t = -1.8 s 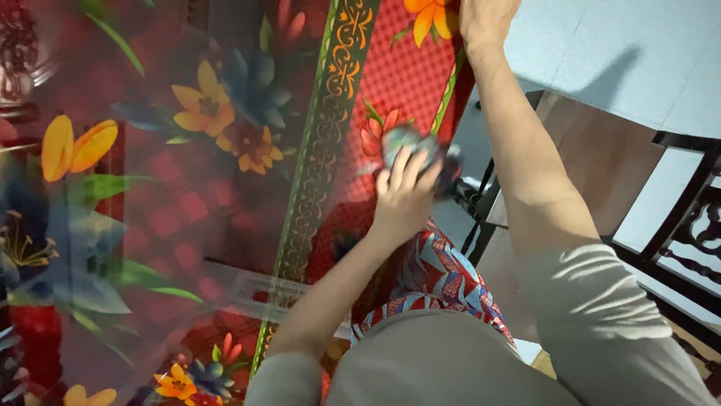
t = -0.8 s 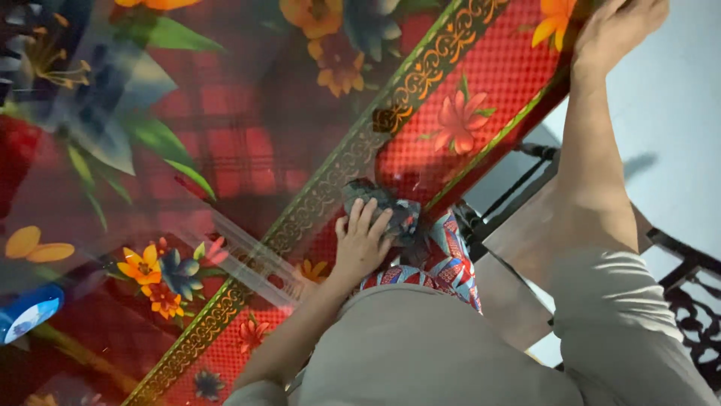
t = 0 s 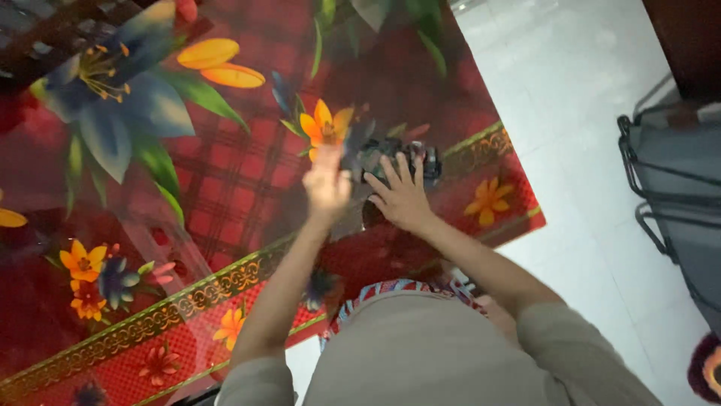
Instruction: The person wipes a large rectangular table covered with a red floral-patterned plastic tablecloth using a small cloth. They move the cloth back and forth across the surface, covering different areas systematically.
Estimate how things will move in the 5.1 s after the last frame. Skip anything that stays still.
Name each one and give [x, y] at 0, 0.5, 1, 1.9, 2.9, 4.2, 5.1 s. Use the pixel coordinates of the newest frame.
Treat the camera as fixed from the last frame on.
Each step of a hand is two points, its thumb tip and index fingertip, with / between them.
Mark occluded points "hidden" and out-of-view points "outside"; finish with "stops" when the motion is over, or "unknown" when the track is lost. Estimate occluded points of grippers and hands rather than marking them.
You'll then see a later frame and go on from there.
small multicolored checkered cloth: [400, 165] [380, 27] outside outside outside [193, 97] outside
left hand: [350, 169]/[342, 146] [272, 154]/[241, 137] [272, 150]/[243, 136] [281, 149]/[250, 133] [282, 142]/[252, 128] [282, 155]/[254, 143] [277, 152]/[251, 140]
right hand: [376, 191]/[372, 169] [353, 60]/[346, 41] [356, 18]/[352, 1] outside [191, 31]/[172, 11] [183, 117]/[176, 112] outside

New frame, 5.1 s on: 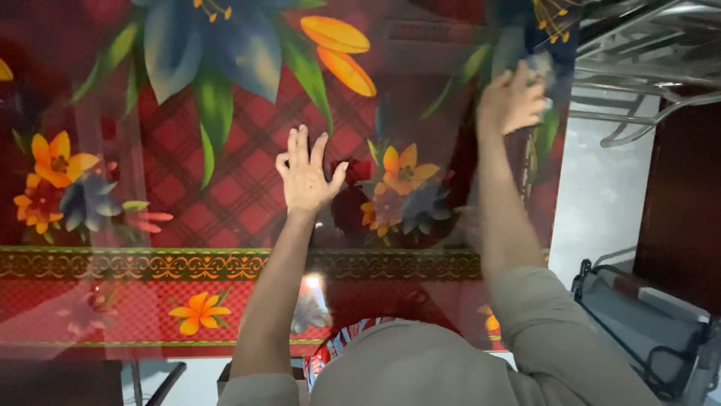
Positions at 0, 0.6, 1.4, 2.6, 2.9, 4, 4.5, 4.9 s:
small multicolored checkered cloth: [527, 83] [324, 74] [522, 126] [524, 158] [454, 150] [492, 186] [348, 166] [251, 200]
left hand: [343, 165]/[324, 135] [344, 170]/[322, 144] [196, 229]/[162, 215] [187, 225]/[157, 212] [195, 228]/[163, 217] [186, 229]/[155, 219] [192, 234]/[164, 221] [191, 231]/[160, 222]
right hand: [506, 74]/[519, 64] [303, 105]/[299, 87] [498, 115]/[518, 115] [504, 157]/[521, 146] [431, 147]/[442, 137] [472, 195]/[483, 180] [322, 186]/[330, 169] [244, 223]/[243, 222]

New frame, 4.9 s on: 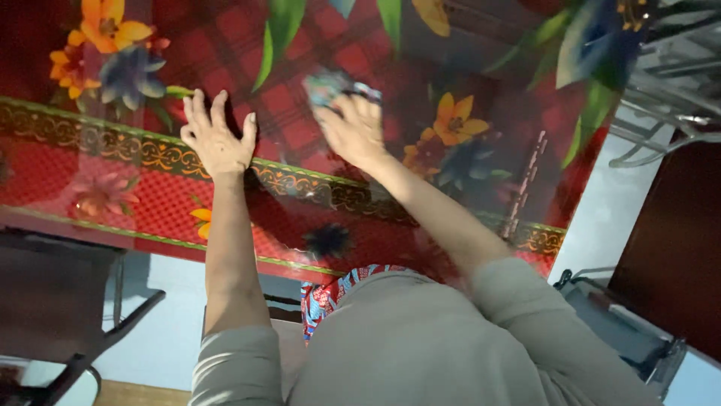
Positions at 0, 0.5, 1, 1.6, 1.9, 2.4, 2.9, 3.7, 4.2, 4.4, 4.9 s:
small multicolored checkered cloth: [341, 96] [562, 175] [464, 119] [440, 128] [563, 181] [397, 174] [332, 116] [264, 62] [338, 153] [361, 211] [382, 50]
left hand: [253, 117]/[224, 96] [256, 114]/[227, 91] [262, 118]/[233, 95] [269, 131]/[251, 112] [389, 209]/[394, 192] [414, 203]/[406, 174] [347, 146]/[334, 115] [276, 92]/[260, 59] [343, 186]/[342, 160] [363, 237]/[374, 213] [387, 80]/[390, 47]
right hand: [325, 118]/[324, 117] [549, 177]/[559, 177] [441, 132]/[451, 118] [418, 151]/[426, 130] [541, 182]/[566, 171] [437, 184]/[436, 169] [518, 160]/[517, 153] [520, 163]/[520, 156] [517, 165]/[520, 157] [519, 167]/[521, 158] [525, 169]/[528, 161]

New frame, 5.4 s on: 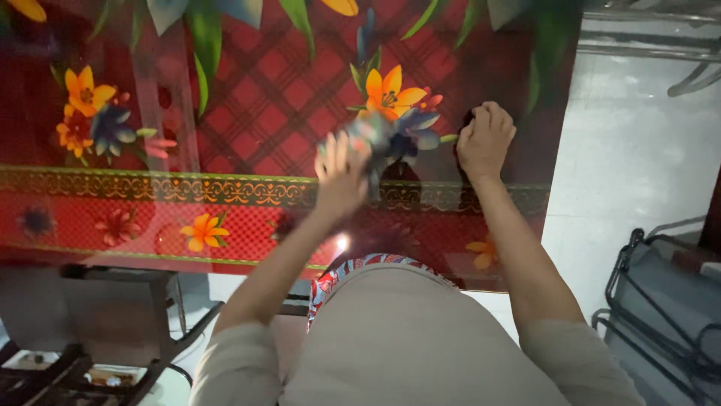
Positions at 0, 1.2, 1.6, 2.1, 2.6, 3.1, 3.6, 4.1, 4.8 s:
small multicolored checkered cloth: [363, 144] [437, 132] [434, 173] [466, 45] [396, 135] [283, 170] [213, 109] [301, 214] [224, 128]
left hand: [363, 174]/[366, 146] [426, 168]/[440, 139] [427, 195]/[448, 174] [477, 70]/[490, 36] [395, 168]/[401, 141] [294, 187]/[281, 161] [239, 125]/[210, 105] [309, 230]/[301, 212] [253, 140]/[224, 124]
right hand: [476, 122]/[475, 112] [478, 129]/[480, 120] [482, 130]/[482, 116] [486, 130]/[487, 118] [482, 114]/[478, 105] [475, 107]/[473, 97] [474, 104]/[475, 98] [479, 100]/[479, 97] [486, 92]/[483, 87]

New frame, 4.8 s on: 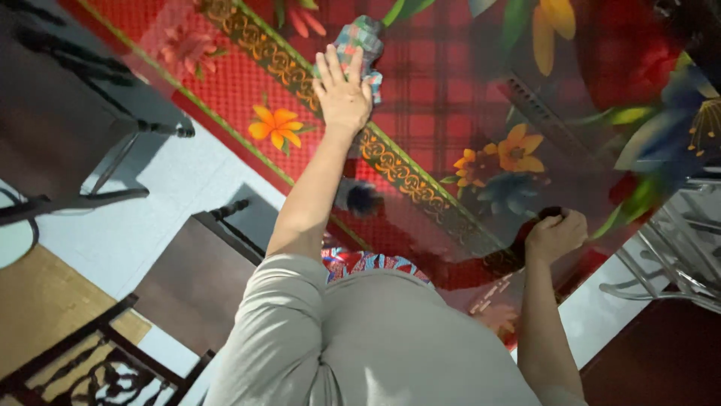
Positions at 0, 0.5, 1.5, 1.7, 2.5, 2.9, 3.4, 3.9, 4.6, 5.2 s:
small multicolored checkered cloth: [355, 55] [384, 192] [312, 150] [316, 155] [327, 189] [260, 112] [318, 147] [395, 197] [267, 44] [427, 149]
left hand: [367, 88]/[359, 52] [388, 225]/[386, 192] [303, 165]/[306, 148] [307, 172]/[313, 161] [320, 202]/[323, 189] [252, 126]/[252, 109] [312, 165]/[311, 149] [323, 156]/[322, 142] [265, 97]/[244, 84] [247, 72]/[224, 59]
right hand: [563, 219]/[564, 215] [532, 213]/[535, 206] [306, 165]/[304, 141] [317, 173]/[313, 151] [336, 203]/[330, 183] [268, 124]/[258, 104] [322, 159]/[318, 140] [384, 196]/[400, 183] [250, 46]/[259, 30] [421, 155]/[425, 137]

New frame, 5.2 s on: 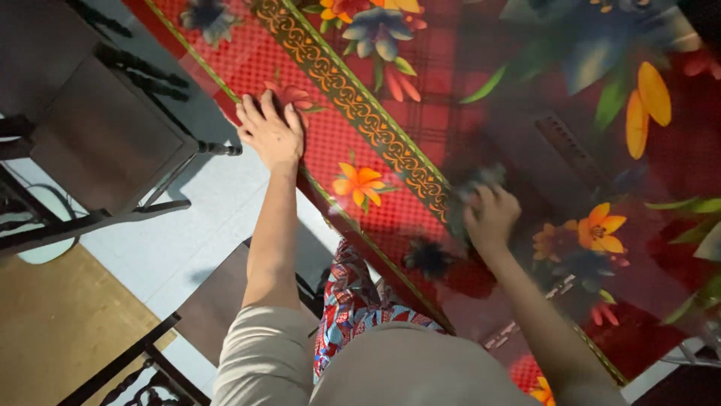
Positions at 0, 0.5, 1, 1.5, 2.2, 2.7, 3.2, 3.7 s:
small multicolored checkered cloth: [477, 196] [453, 153] [345, 18] [432, 94] [484, 137] [388, 24] outside [499, 156]
left hand: [291, 106]/[269, 93] [295, 103]/[271, 88] [296, 108]/[273, 95] [292, 104]/[269, 91] [294, 98]/[271, 84] [298, 94]/[275, 79] [297, 95]/[274, 80] [287, 99]/[265, 87]
right hand: [469, 201]/[476, 184] [447, 156]/[458, 143] [329, 19]/outside [424, 105]/[429, 76] [478, 144]/[488, 109] [386, 35]/outside outside [495, 158]/[499, 129]

